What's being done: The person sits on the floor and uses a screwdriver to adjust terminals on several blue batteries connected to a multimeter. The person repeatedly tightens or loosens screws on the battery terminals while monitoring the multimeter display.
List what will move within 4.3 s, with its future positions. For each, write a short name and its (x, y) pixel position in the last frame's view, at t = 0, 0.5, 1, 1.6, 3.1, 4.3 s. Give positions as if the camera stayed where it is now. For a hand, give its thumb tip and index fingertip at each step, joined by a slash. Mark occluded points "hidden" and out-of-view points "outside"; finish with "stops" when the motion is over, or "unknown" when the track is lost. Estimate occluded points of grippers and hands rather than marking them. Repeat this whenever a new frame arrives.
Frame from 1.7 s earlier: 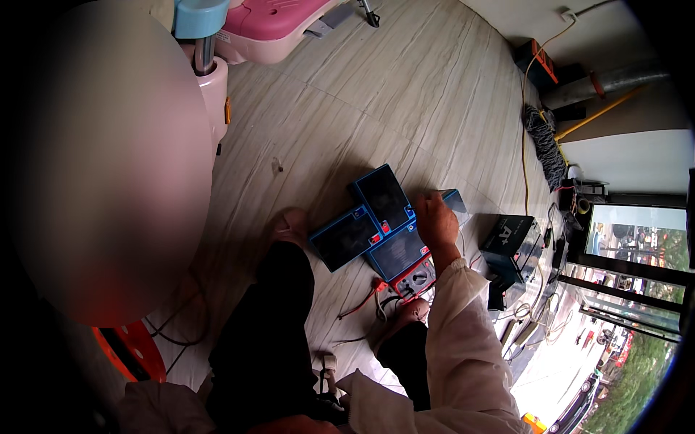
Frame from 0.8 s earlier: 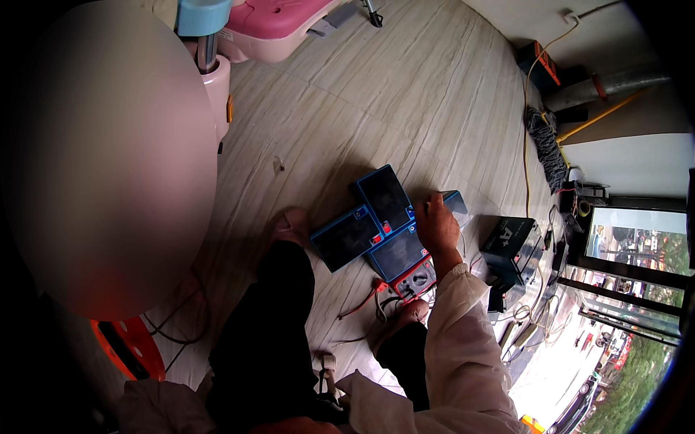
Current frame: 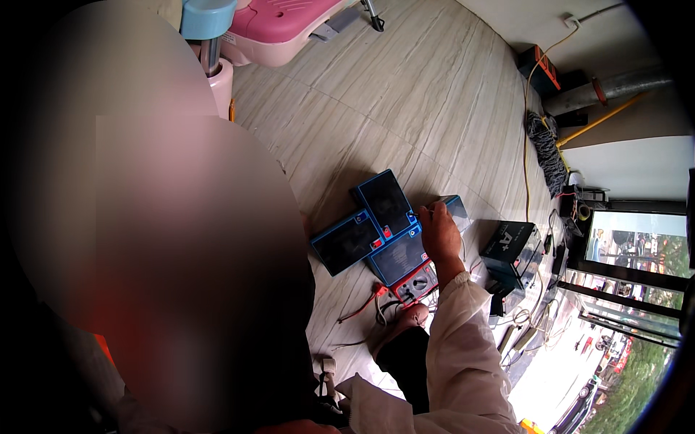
black-handled screwdriver: (429, 208) (425, 208) (426, 212) (430, 210) (400, 231) (400, 232)
right hand: (424, 219)/(434, 209) (423, 209)/(432, 203) (424, 210)/(433, 205) (428, 211)/(435, 207) (397, 237)/(403, 226) (398, 237)/(404, 226)

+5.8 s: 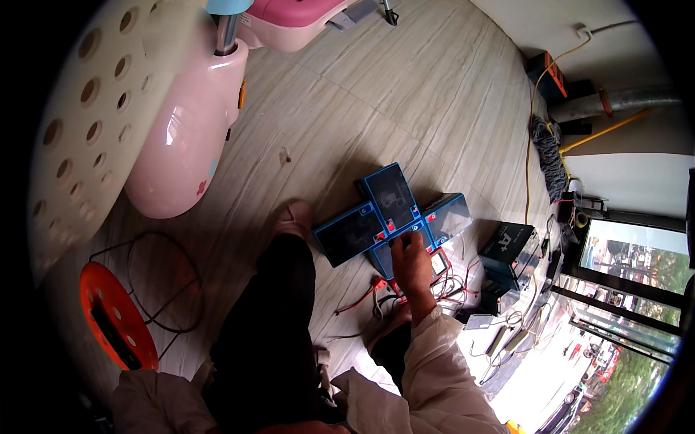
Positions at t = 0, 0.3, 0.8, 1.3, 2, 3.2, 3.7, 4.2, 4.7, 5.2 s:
black-handled screwdriver: (404, 241) (402, 243) (388, 248) (392, 241) (383, 243) (385, 245) (394, 225) (380, 217) (371, 207) (366, 208)
right hand: (397, 241)/(405, 240) (395, 243)/(404, 242) (387, 249)/(395, 241) (387, 246)/(397, 237) (382, 242)/(391, 236) (382, 245)/(392, 234) (389, 232)/(402, 220) (375, 221)/(389, 211) (372, 220)/(376, 207) (366, 208)/(376, 201)

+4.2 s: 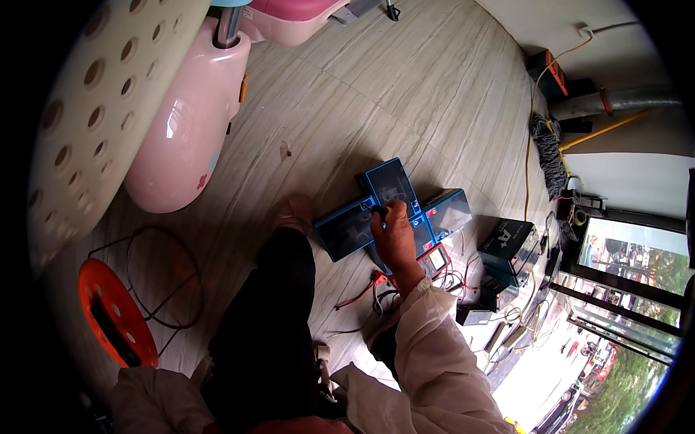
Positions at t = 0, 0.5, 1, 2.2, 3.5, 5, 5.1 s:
black-handled screwdriver: (381, 212) (372, 202) (367, 203) (369, 202) hidden hidden hidden
right hand: (376, 216)/(390, 206) (373, 214)/(377, 201) (367, 203)/(378, 196) (376, 210)/(374, 198) (364, 204)/(373, 209) stops

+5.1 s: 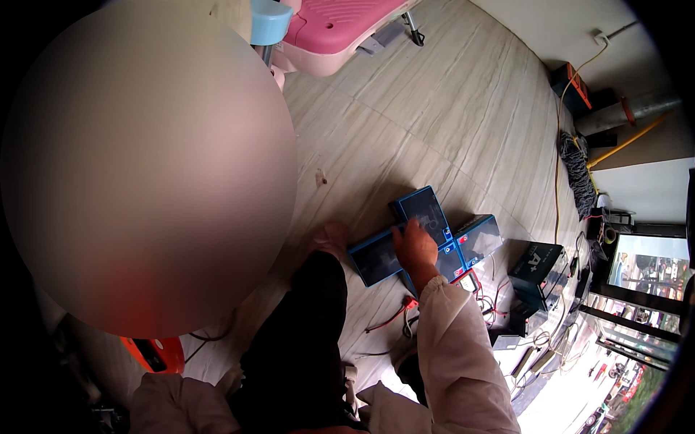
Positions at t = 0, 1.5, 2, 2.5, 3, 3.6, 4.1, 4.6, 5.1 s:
right hand: (398, 231)/(408, 231) (400, 236)/(402, 231) (400, 238)/(405, 231) (400, 235)/(405, 230) (394, 243)/(397, 240) (424, 246)/(431, 247) (423, 247)/(429, 240) (410, 259)/(417, 263) (405, 259)/(417, 255)

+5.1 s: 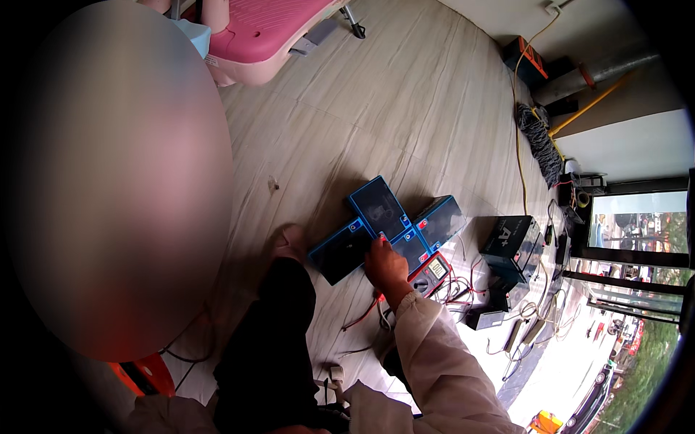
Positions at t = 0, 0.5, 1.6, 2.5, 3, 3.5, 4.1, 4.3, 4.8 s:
right hand: (366, 253)/(378, 248) (376, 258)/(377, 250) (374, 254)/(376, 251) (363, 255)/(369, 247) (382, 237)/(393, 239) (380, 237)/(388, 233) stops

